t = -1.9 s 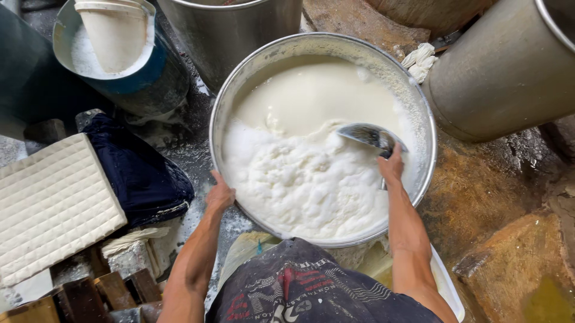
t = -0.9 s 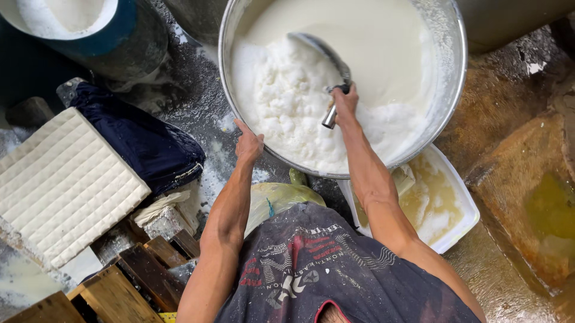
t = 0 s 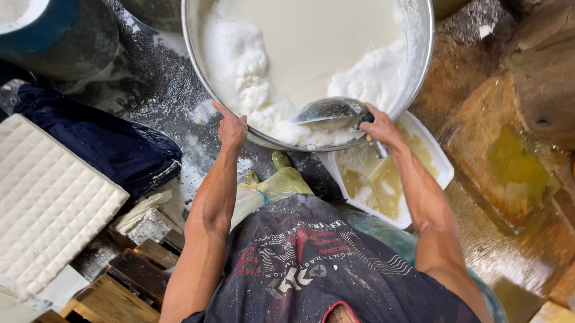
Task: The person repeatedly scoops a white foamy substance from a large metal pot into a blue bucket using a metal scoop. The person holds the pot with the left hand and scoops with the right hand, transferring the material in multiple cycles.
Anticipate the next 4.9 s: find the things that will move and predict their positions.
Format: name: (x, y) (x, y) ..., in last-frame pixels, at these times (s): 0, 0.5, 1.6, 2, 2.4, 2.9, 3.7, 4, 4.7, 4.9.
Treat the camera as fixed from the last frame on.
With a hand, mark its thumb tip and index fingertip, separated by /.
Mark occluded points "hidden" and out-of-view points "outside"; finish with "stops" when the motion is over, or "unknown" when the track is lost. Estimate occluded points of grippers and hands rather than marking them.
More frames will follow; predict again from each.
metal scoop with handle: (334, 112) (363, 117) outside outside (295, 11) (355, 22) (328, 54) (290, 37) (308, 103) (326, 114)
left hand: (246, 117)/(209, 102) (240, 118)/(203, 100) (234, 124)/(199, 109) (231, 129)/(195, 115) (231, 129)/(195, 113) (235, 121)/(199, 106) (242, 115)/(208, 101) stops
right hand: (363, 126)/(360, 104) (383, 124)/(383, 105) outside outside (319, 22)/outside (367, 41)/(385, 12) (327, 86)/(340, 76) (296, 70)/(305, 55) (335, 120)/(334, 94) (356, 132)/(355, 105)

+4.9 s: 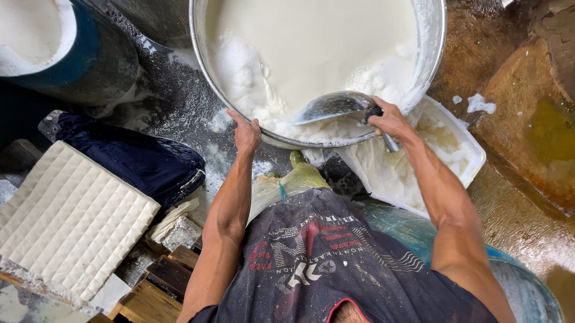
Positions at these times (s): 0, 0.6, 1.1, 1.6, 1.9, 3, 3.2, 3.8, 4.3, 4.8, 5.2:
metal scoop with handle: (340, 108) (368, 107) (516, 125) outside outside outside (493, 302) (404, 113) (336, 51) (471, 37) (549, 295)
left hand: (256, 118)/(223, 109) (256, 119)/(222, 107) (248, 116)/(229, 109) (373, 194)/(370, 182) (417, 240)/(420, 223) (342, 179)/(332, 171) (299, 149)/(294, 154) (244, 112)/(233, 103) (247, 110)/(231, 103) (278, 133)/(277, 139) (387, 189)/(384, 176)
right hand: (372, 123)/(368, 95) (398, 111)/(393, 99) (551, 173)/outside outside outside outside outside (398, 164)/(393, 171) (342, 89)/(342, 90) (442, 100)/(444, 99) (478, 283)/(475, 284)

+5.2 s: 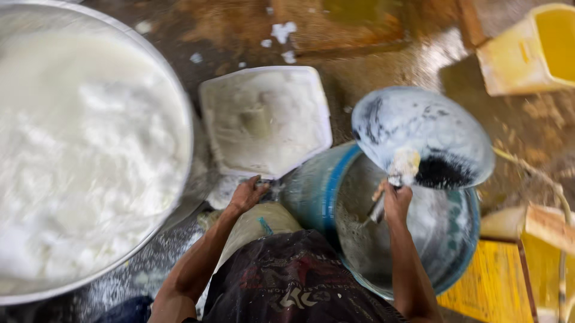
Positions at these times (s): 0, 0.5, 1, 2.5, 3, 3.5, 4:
metal scoop with handle: (420, 142) (411, 210) (392, 194) (146, 140) (69, 44) outside outside
left hand: (267, 186)/(259, 176) (332, 200)/(321, 178) (317, 193)/(303, 177) (97, 255)/(76, 267) (97, 256)/(81, 275) (99, 264)/(85, 285) (93, 267)/(82, 288)
right hand: (383, 180)/(382, 183) (384, 229)/(379, 233) (375, 223)/(376, 229) (191, 162)/(195, 162) (122, 63)/(119, 49) (18, 113)/(22, 111) outside

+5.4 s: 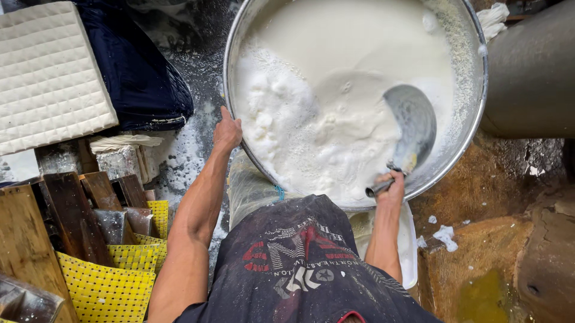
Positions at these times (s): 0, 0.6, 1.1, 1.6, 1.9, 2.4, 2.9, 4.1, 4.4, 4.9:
metal scoop with handle: (410, 130) (368, 28) (302, 47) (340, 100) (359, 131) (330, 153) (385, 294) outside outside outside
left hand: (239, 120)/(219, 105) (235, 128)/(216, 113) (234, 129)/(216, 114) (239, 122)/(231, 107) (240, 121)/(240, 119) (250, 125)/(248, 127) (285, 205)/(287, 196) (294, 322)/(310, 309) (310, 266)/(321, 256) (288, 153)/(293, 139)
right hand: (392, 165)/(393, 172) (355, 65)/(356, 72) (310, 70)/(336, 43) (343, 122)/(370, 102) (353, 146)/(382, 136) (325, 180)/(354, 176) (330, 301)/(339, 305) outside outside outside

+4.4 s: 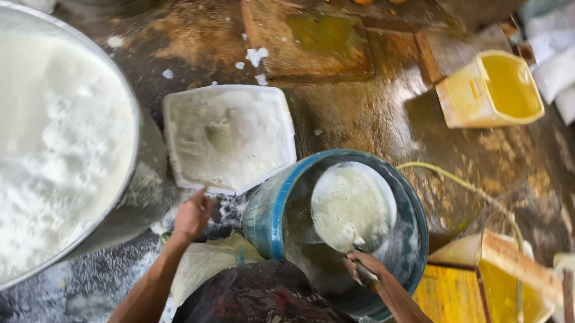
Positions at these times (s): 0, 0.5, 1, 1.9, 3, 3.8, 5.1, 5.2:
metal scoop with handle: (353, 209) (307, 177) (149, 150) (289, 126) (342, 214) (301, 165) (1, 43) outside
left hand: (212, 201)/(206, 189) (60, 229)/(42, 223) (49, 246)/(35, 240) (183, 191)/(178, 174) (281, 223)/(274, 195) (72, 252)/(36, 252) (32, 271)/outside (35, 274)/outside
right hand: (347, 254)/(352, 262) (321, 227)/(320, 234) (192, 186)/(196, 190) (264, 168)/(268, 162) (322, 240)/(321, 241) (314, 210)/(312, 217) (59, 69)/(54, 51) (33, 72)/(40, 67)

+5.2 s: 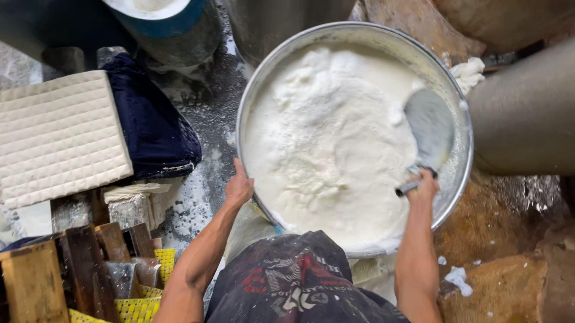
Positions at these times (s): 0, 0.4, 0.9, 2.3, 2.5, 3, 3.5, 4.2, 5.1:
metal scoop with handle: (429, 132) (369, 86) (319, 93) (388, 163) (376, 132) (321, 82) (321, 134) (398, 198) (362, 96)
left hand: (252, 180)/(232, 158) (246, 184)/(226, 163) (246, 182)/(226, 160) (250, 180)/(228, 158) (247, 182)/(226, 161) (244, 186)/(223, 166) (248, 179)/(227, 158) (251, 178)/(230, 156) (247, 184)/(226, 164)
right hand: (420, 164)/(425, 166) (365, 112)/(367, 114) (331, 112)/(350, 89) (374, 194)/(375, 202) (363, 163)/(363, 169) (327, 114)/(338, 100) (335, 162)/(349, 134) (390, 237)/(399, 229) (351, 127)/(350, 132)

